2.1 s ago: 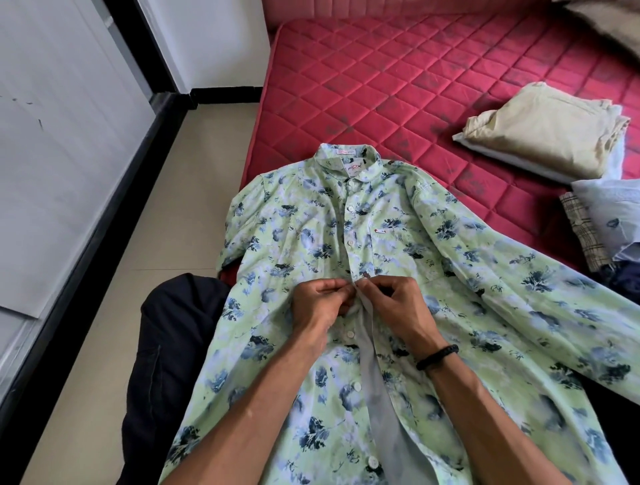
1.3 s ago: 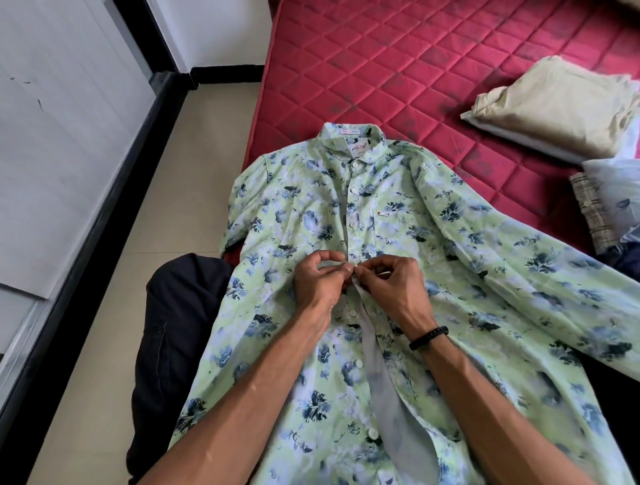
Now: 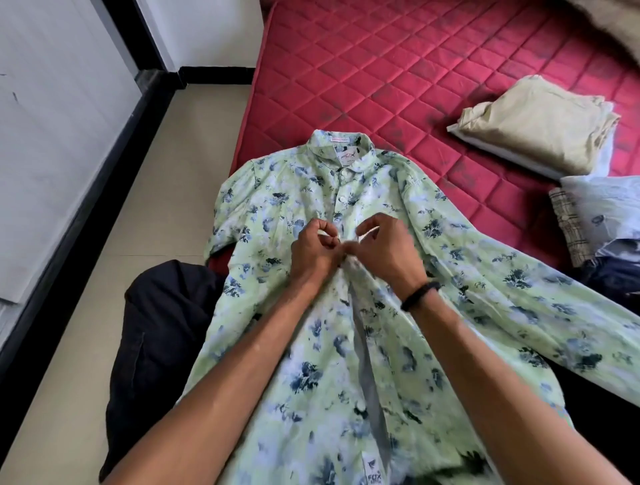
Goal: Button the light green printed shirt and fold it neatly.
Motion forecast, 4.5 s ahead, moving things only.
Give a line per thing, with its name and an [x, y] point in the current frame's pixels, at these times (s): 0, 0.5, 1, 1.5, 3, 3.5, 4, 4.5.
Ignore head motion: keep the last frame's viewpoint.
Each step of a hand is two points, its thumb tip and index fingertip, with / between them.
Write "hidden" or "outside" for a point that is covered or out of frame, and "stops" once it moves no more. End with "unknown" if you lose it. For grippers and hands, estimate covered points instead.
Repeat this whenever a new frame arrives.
left hand: [354, 246]/[337, 237] [346, 299]/[345, 289] [333, 311]/[341, 300] [352, 300]/[350, 300] [358, 298]/[355, 293] [351, 293]/[355, 296] [350, 290]/[348, 288] [350, 290]/[341, 276]
right hand: [347, 243]/[359, 239] [359, 318]/[377, 313] [371, 303]/[377, 307] [378, 305]/[374, 309] [365, 302]/[362, 302] [359, 302]/[354, 297] [357, 299]/[353, 299] [358, 303]/[360, 301]

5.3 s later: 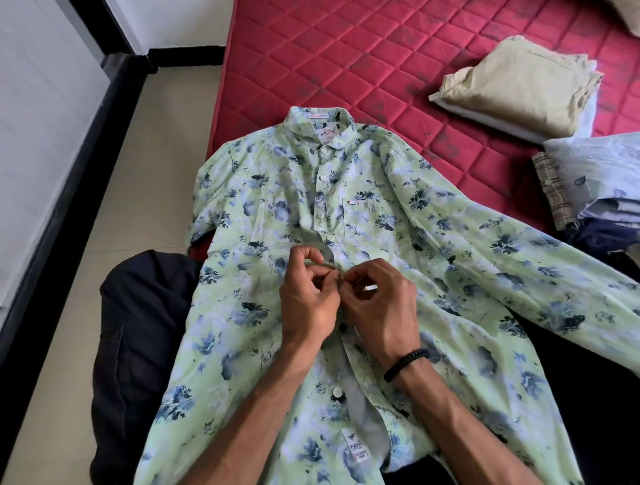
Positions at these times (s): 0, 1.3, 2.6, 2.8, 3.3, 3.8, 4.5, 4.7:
light green floral button-up shirt: [335, 260] [339, 246] [339, 255] stops
left hand: [332, 275]/[322, 262] [335, 240]/[331, 218] [329, 301]/[330, 294] [351, 300]/[349, 296] stops
right hand: [345, 282]/[346, 285] [336, 284]/[349, 271] [358, 295]/[352, 304] [355, 291]/[353, 301] [347, 299]/[350, 301] [351, 302]/[354, 304] [352, 297]/[344, 302] [354, 294]/[344, 295]

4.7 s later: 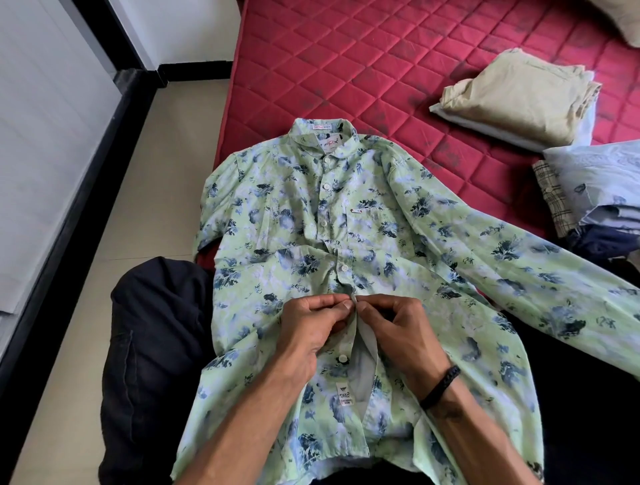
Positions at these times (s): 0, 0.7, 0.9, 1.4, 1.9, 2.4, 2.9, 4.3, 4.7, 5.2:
left hand: [353, 306]/[350, 299] [348, 302]/[349, 299] [343, 300]/[339, 290] [341, 296]/[331, 290] [346, 304]/[325, 295] [345, 293]/[335, 276] [344, 318]/[344, 309] [353, 345]/[352, 339] [345, 353]/[349, 339] [354, 341]/[350, 336]
right hand: [357, 300]/[347, 301] [352, 314]/[341, 302] [351, 308]/[346, 299] [357, 298]/[354, 310] [350, 302]/[354, 311] [335, 315]/[354, 294] [341, 365]/[360, 359] [353, 338]/[369, 349] [358, 340]/[370, 343] [368, 339]/[374, 344]

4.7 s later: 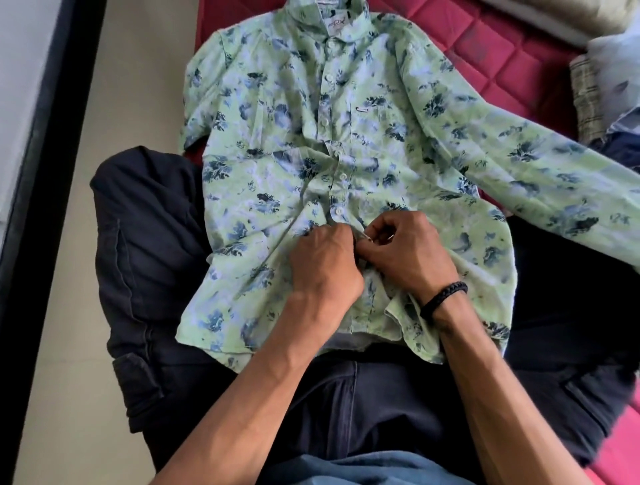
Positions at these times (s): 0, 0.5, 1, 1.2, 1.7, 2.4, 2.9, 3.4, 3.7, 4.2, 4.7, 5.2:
light green floral button-up shirt: [340, 170] [340, 167] [339, 165] [340, 167] [340, 166] [341, 165] [339, 166] [338, 178] [333, 169] [336, 142] outside hidden
left hand: [343, 255]/[347, 242] [352, 242]/[349, 238] [353, 242]/[351, 236] [350, 245]/[349, 237] [350, 241]/[349, 232] [356, 233]/[348, 228] [348, 233]/[321, 226] [323, 160]/[323, 142] [256, 26]/[240, 9] outside unknown
right hand: [357, 241]/[369, 243] [367, 239]/[373, 244] [359, 238]/[363, 240] [359, 241]/[359, 237] [356, 241]/[354, 236] [353, 237]/[354, 241] [355, 236]/[357, 238] [381, 146]/[380, 154] [400, 21]/[410, 17] outside unknown

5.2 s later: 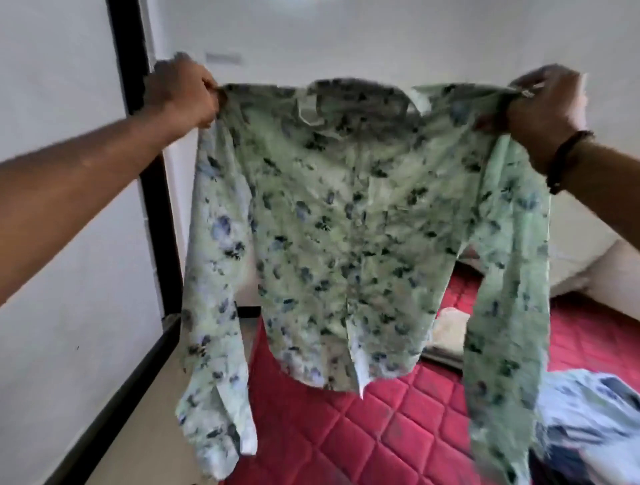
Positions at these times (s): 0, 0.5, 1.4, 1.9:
light green floral button-up shirt: [352, 245] [354, 275] [349, 252] [345, 374]
left hand: [219, 97]/[215, 96] [243, 125]/[237, 129] [248, 239]/[252, 234] [241, 434]/[246, 435]
right hand: [501, 103]/[510, 87] [447, 134]/[448, 135] [439, 236]/[431, 228] [445, 456]/[430, 458]

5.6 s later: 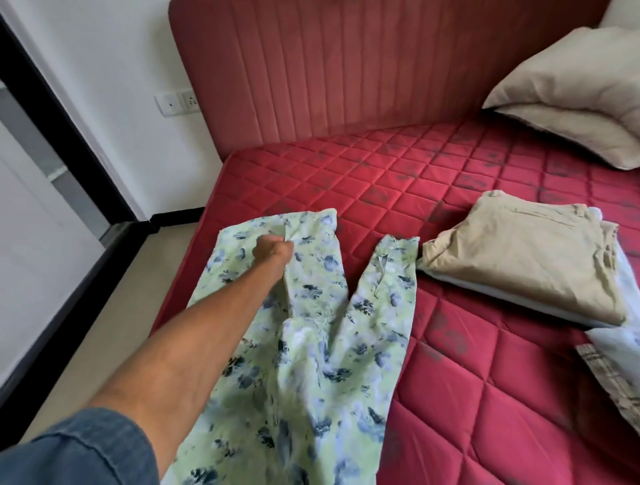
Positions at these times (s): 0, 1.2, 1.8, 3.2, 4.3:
light green floral button-up shirt: hidden [222, 431] [204, 446] [217, 392] [223, 418]

